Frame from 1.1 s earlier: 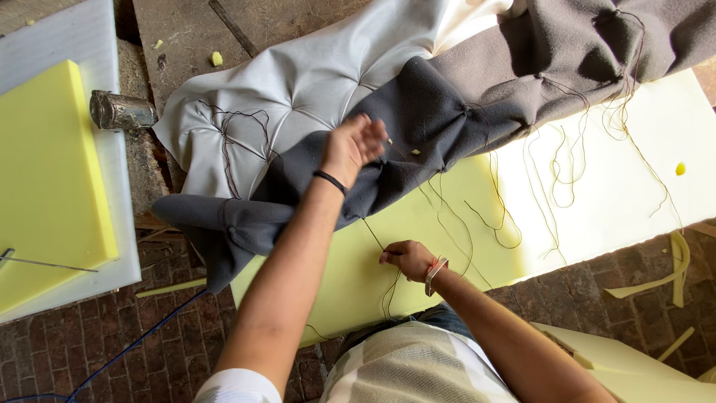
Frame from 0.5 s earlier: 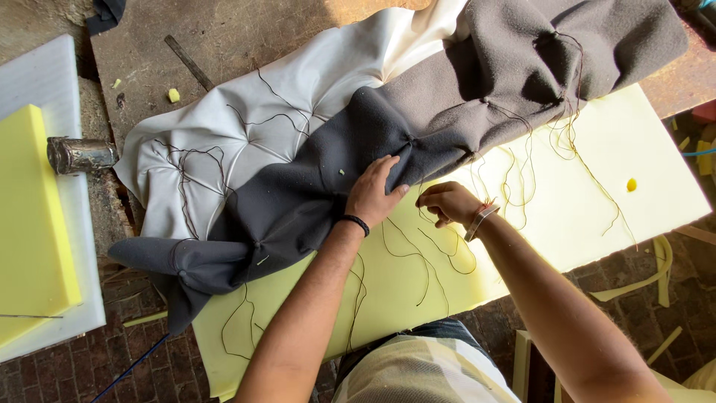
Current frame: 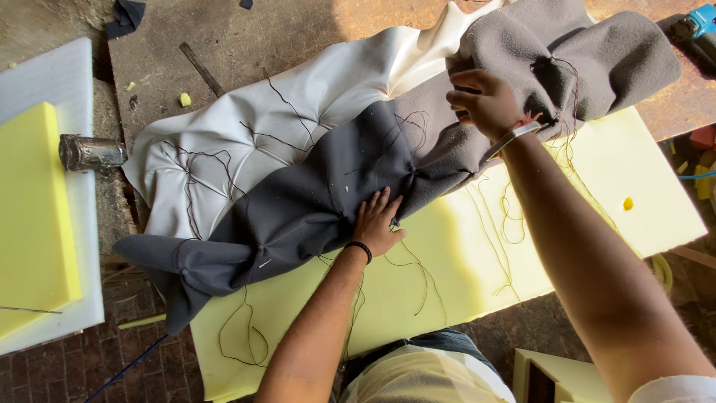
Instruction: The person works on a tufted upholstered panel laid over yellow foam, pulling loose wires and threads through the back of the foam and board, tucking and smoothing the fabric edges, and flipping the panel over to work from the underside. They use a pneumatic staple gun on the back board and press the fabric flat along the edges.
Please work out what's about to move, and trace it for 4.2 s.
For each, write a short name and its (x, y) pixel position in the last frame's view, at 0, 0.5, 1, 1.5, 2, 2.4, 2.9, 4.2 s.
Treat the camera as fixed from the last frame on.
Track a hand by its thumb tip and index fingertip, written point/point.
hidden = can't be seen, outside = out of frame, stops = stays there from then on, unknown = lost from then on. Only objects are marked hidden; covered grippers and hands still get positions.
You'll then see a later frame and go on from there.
gray tufted fabric: (386, 162) (382, 167) (408, 144) (393, 149) (396, 140) (404, 151) (401, 152) (392, 152)
dark tufting thread: (421, 269) (421, 269) (421, 269) (421, 269) (421, 269) (421, 269) (421, 269) (391, 255)
thin brown tufting thread: (492, 241) (492, 241) (492, 241) (492, 241) (492, 241) (492, 241) (492, 241) (467, 233)
thin brown tufting thread: (584, 185) (584, 185) (584, 185) (584, 185) (581, 186) (579, 190) (570, 194) (598, 186)
reddish brown tufting thread: (511, 207) (505, 120) outside stops
reddish brown tufting thread: (573, 112) (573, 112) (544, 109) outside outside outside hidden hidden
left hand: (405, 232)/(399, 194) (396, 237)/(391, 195) (452, 192)/(455, 178) (462, 201)/(457, 170) (441, 193)/(436, 173) (434, 196)/(440, 193) (454, 185)/(434, 186) (416, 273)/(410, 269)
right hand: (453, 96)/(458, 78) (486, 119)/(482, 135) (529, 111)/(540, 116) outside (519, 140)/(519, 139) (562, 177)/(555, 185) (556, 189)/(551, 195) (453, 204)/(453, 214)

